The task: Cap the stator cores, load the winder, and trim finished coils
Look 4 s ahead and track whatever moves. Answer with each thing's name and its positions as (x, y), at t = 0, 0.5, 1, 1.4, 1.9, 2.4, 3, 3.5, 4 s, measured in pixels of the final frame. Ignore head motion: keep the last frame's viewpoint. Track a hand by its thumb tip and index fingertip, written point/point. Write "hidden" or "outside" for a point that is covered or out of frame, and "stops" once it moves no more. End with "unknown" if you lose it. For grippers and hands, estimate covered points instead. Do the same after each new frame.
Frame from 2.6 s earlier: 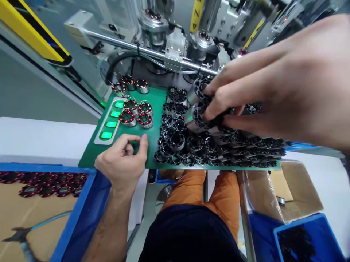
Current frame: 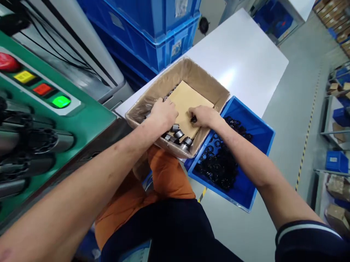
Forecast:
black-capped steel stator core: (193, 117) (195, 107) (60, 171) hidden hidden hidden hidden hidden hidden
pair of black-capped stator cores: hidden hidden hidden hidden hidden hidden (177, 108) (179, 108) (185, 109)
left hand: (173, 116)/(175, 119) (176, 134)/(174, 131) unknown
right hand: (192, 123)/(192, 117) (192, 111)/(192, 110) unknown

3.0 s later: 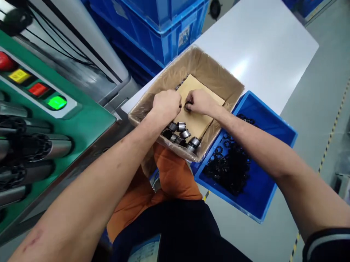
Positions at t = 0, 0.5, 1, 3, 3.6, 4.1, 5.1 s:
pair of black-capped stator cores: (184, 105) (186, 105) (192, 107) hidden hidden hidden hidden
black-capped steel stator core: hidden hidden hidden hidden hidden (196, 139) (200, 125)
left hand: (177, 108)/(178, 107) (178, 129)/(185, 122) (183, 121)/(185, 116) unknown
right hand: (188, 106)/(187, 102) (186, 138)/(188, 133) (197, 119)/(196, 106) unknown

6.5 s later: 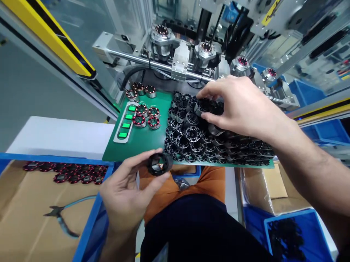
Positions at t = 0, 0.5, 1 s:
black-capped steel stator core: (159, 164) (202, 124) (201, 123)
black-capped steel stator core: (203, 108) (218, 112) (218, 112)
left hand: (167, 170)/(156, 151) (203, 130)/(200, 115) (203, 128)/(196, 115)
right hand: (204, 114)/(198, 98) (249, 116)/(242, 95) (291, 184)/(284, 164)

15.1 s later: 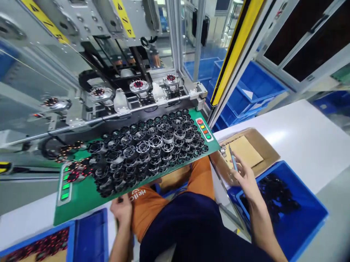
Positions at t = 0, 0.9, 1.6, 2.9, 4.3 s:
blue-handled cutting pliers: (234, 159) (152, 132) (150, 136) stops
copper-wound stator: (51, 103) (51, 103) (49, 100) (45, 189) hidden
copper-wound stator: (99, 92) (99, 92) (96, 93) (59, 174) hidden
red wire-wound stator: (139, 84) (139, 84) hidden hidden (44, 106)
red wire-wound stator: (171, 78) (171, 78) (171, 78) hidden (153, 126)
left hand: (130, 183)/(126, 188) (94, 235)/(103, 214) (60, 105)/(51, 101) (53, 192)/(59, 180) (52, 121)/(59, 129)
right hand: (227, 167)/(228, 151) (139, 129)/(143, 108) (103, 110)/(110, 105) (77, 146)/(64, 145) (120, 141)/(130, 140)

